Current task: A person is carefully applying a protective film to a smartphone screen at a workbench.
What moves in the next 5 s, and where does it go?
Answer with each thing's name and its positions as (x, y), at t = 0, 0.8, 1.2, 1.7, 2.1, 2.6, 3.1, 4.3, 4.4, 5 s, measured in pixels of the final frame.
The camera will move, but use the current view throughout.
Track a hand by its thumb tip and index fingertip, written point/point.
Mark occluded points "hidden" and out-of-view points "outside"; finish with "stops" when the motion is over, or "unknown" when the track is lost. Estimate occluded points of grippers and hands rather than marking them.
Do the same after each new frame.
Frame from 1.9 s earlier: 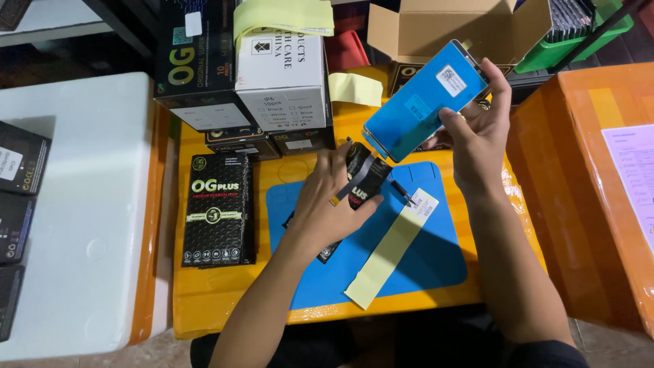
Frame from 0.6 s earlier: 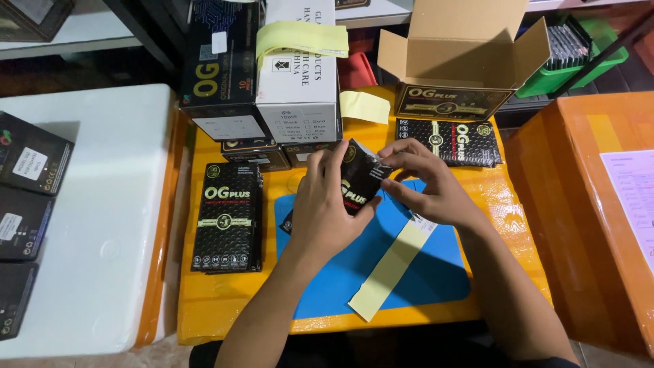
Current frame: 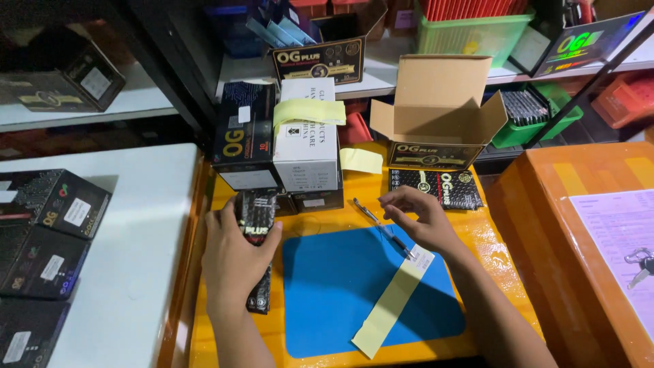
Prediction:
black OG Plus bubble sleeve: (256, 227) (248, 254) (249, 254) (242, 254) stops
black OG Plus bubble sleeve: (435, 189) (435, 189) (435, 189) (435, 189) (435, 189) (435, 189) (435, 187) (373, 214) (373, 223) (357, 226)
left hand: (279, 224)/(237, 207) (275, 232)/(217, 214) (276, 228)/(221, 214) (332, 215)/(319, 212) (389, 245)/(376, 230) (384, 242)/(374, 223) (377, 237)/(368, 222) (373, 228)/(348, 176) (378, 236)/(345, 180) (384, 241)/(355, 191)
right hand: (386, 211)/(380, 204) (387, 208)/(379, 203) (387, 207)/(379, 203) (397, 196)/(401, 180) (399, 214)/(406, 185) (399, 214)/(404, 188) (407, 189)/(407, 186) (378, 227)/(365, 242) (366, 233)/(355, 250) (369, 226)/(365, 194)

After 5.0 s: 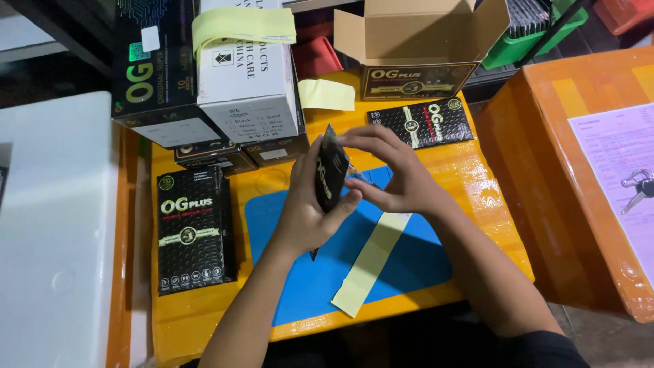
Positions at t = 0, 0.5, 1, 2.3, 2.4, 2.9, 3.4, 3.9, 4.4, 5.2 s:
black OG Plus bubble sleeve: (329, 184) (320, 181) (323, 179) (302, 205) stops
blue-backed phone screen with white bezel: hidden hidden (370, 147) (321, 131) (325, 136) (332, 126) (339, 109) (339, 111) stops
left hand: (363, 199)/(324, 139) (354, 192)/(337, 138) (360, 194)/(341, 139) (315, 172)/(325, 165) (318, 178)/(327, 163) (352, 191)/(345, 146) (351, 180)/(348, 212) (344, 179)/(359, 204) (339, 178)/(353, 202) (336, 178)/(347, 202)
right hand: (344, 182)/(335, 143) (370, 168)/(359, 168) (375, 157)/(368, 169) (354, 174)/(343, 169) (354, 171)/(344, 168) (367, 168)/(358, 161) (371, 159)/(357, 146) (367, 154)/(354, 141) (369, 153)/(355, 139) (371, 152)/(355, 150)

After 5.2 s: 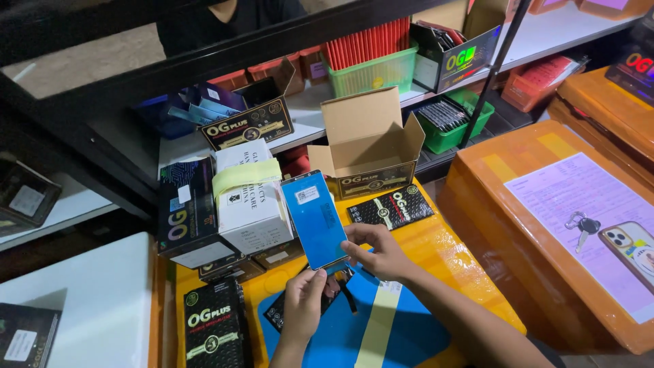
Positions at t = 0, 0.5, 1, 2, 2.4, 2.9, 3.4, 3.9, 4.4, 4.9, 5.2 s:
left hand: (323, 269)/(337, 287) (323, 269)/(337, 284) (326, 269)/(334, 289) (323, 271)/(338, 288) (333, 275)/(338, 292) (334, 273)/(341, 282) (331, 273)/(337, 282) (327, 268)/(322, 293) (322, 268)/(327, 291) (322, 269)/(339, 284) (329, 272)/(341, 284)

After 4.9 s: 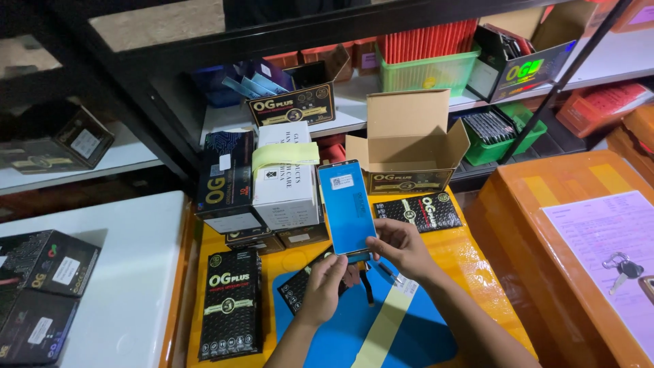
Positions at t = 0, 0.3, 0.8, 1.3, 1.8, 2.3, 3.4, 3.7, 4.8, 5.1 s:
blue-backed phone screen with white bezel: (347, 209) (346, 209) (346, 210) (344, 209) (347, 210) (390, 177) (350, 200) (343, 205) (344, 240) (343, 251)
left hand: (343, 255)/(357, 274) (350, 260)/(359, 274) (342, 261)/(359, 277) (356, 262)/(358, 281) (359, 263)/(360, 252) (370, 269)/(366, 248) (358, 279)/(360, 263) (357, 278)/(357, 263) (355, 275)/(354, 277) (357, 274)/(355, 273)
right hand: (367, 243)/(358, 235) (367, 243)/(358, 235) (368, 248)/(359, 236) (364, 251)/(358, 231) (363, 253)/(357, 232) (391, 223)/(390, 211) (361, 244)/(359, 224) (359, 248)/(354, 230) (362, 265)/(353, 265) (367, 266)/(354, 284)

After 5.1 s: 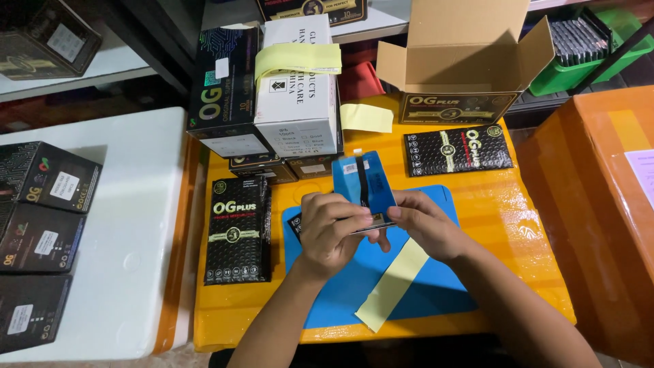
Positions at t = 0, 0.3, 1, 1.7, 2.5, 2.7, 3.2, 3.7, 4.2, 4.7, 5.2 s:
blue-backed phone screen with white bezel: (364, 190) (372, 187) (389, 155) (360, 166) (331, 197) (345, 183) (361, 167) (369, 191) (401, 215) (377, 202) (367, 197)
clear printed protective film: hidden hidden hidden hidden (332, 197) (341, 188) (361, 167) hidden hidden hidden hidden
left hand: (379, 219)/(376, 218) (386, 221)/(379, 215) (385, 220)/(380, 214) (367, 203)/(356, 193) (303, 192)/(333, 193) (350, 196)/(347, 182) (337, 185)/(349, 160) (366, 193)/(371, 160) (403, 221)/(412, 188) (369, 191)/(391, 184) (361, 179)/(379, 185)
right hand: (392, 210)/(374, 229) (394, 204)/(382, 229) (398, 216)/(396, 175) (358, 247)/(364, 160) (345, 259)/(332, 195) (347, 250)/(346, 173) (384, 191)/(384, 166) (374, 219)/(381, 161) (411, 174)/(401, 144) (373, 214)/(380, 147) (366, 246)/(354, 187)

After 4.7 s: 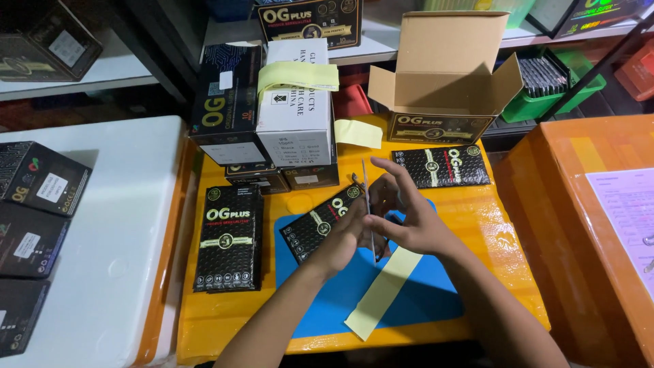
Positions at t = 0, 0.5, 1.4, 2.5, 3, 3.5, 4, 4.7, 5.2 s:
blue-backed phone screen with white bezel: (369, 211) (361, 205) (385, 170) (363, 169) (360, 168) (348, 158) (355, 161) (359, 167) (346, 161)
clear printed protective film: hidden hidden (385, 170) (363, 169) (360, 170) (374, 199) (379, 196) (382, 197) (357, 204)
left hand: (362, 200)/(382, 195) (356, 188)/(371, 196) (341, 190)/(334, 176) (343, 201)/(327, 159) (346, 196)/(334, 163) (338, 194)/(319, 157) (344, 204)/(321, 154) (343, 212)/(327, 155) (312, 205)/(303, 168)
right hand: (366, 222)/(373, 159) (360, 250)/(349, 195) (426, 165)/(431, 126) (421, 156)/(423, 153) (395, 178)/(400, 185) (417, 206)/(418, 203) (436, 175)/(437, 173) (436, 169)/(437, 169) (412, 196)/(413, 195)

